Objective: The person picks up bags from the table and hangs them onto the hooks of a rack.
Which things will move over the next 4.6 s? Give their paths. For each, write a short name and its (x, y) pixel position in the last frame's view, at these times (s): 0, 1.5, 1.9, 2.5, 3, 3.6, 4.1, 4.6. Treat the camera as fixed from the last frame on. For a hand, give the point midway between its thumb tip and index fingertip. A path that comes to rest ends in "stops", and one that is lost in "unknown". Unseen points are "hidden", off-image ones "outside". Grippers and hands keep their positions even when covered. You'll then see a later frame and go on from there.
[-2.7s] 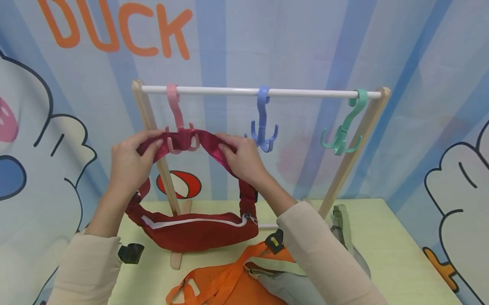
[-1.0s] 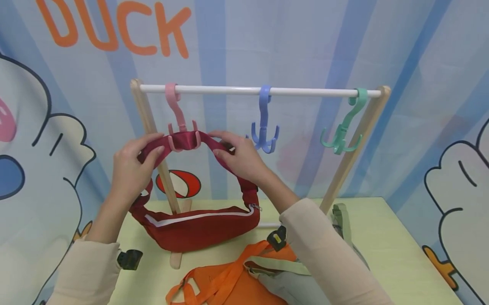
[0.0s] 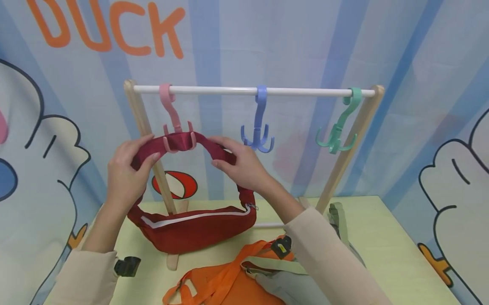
left hand: (163, 146) (158, 159) (162, 165) (181, 181) (200, 207) (226, 248) (233, 264) (234, 268)
right hand: (213, 151) (227, 162) (231, 161) (241, 172) (250, 199) (262, 229) (264, 237) (264, 240)

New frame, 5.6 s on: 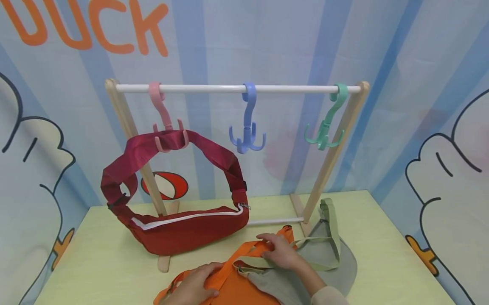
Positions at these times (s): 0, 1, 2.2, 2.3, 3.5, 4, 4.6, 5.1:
left hand: (225, 269) (224, 269) (222, 264) (222, 262) (219, 263) (219, 260) (217, 257) (214, 253)

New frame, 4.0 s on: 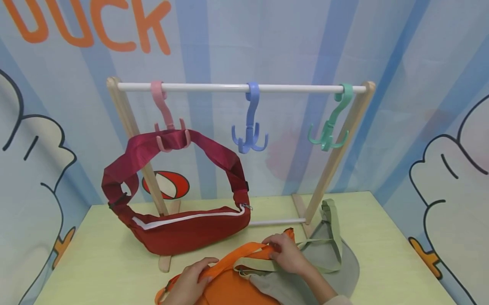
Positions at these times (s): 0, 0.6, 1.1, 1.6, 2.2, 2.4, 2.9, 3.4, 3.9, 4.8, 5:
left hand: (221, 260) (218, 258) (215, 253) (214, 251) (213, 252) (213, 252) (211, 248) (211, 244) (210, 241) (213, 235) (213, 235)
right hand: (263, 242) (263, 241) (264, 241) (263, 237) (264, 236) (264, 236) (266, 233) (266, 229) (265, 226) stops

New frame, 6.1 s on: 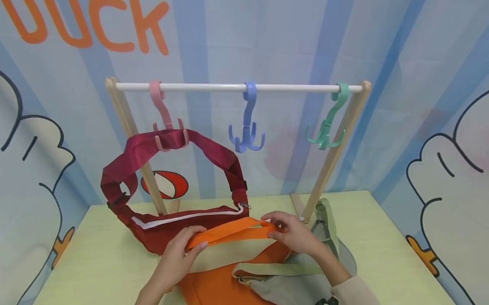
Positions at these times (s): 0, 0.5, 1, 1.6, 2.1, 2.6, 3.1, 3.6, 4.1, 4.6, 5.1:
orange shoulder bag: (225, 282) (225, 282) (226, 283) (226, 283) (226, 281) (228, 275) (230, 269) (233, 265) (234, 261) (235, 259) (237, 256)
left hand: (210, 229) (210, 226) (209, 224) (210, 221) (210, 218) (209, 212) (209, 207) (210, 201) (210, 196) (210, 193) (211, 190)
right hand: (262, 221) (262, 217) (263, 214) (264, 211) (265, 207) (266, 200) (268, 196) (270, 190) (271, 186) (272, 183) (273, 180)

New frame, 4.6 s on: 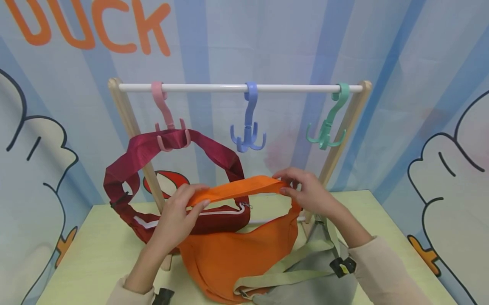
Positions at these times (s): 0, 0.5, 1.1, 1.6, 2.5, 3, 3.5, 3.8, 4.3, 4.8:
orange shoulder bag: (237, 258) (238, 255) (240, 253) (241, 250) (244, 245) (244, 242) (245, 240) stops
left hand: (212, 192) (212, 190) (212, 185) (213, 182) (216, 177) (216, 176) (216, 174) (216, 171) (218, 168) (218, 166)
right hand: (273, 183) (274, 180) (275, 176) (277, 173) (281, 166) (281, 163) (283, 159) (283, 157) (283, 153) (283, 150)

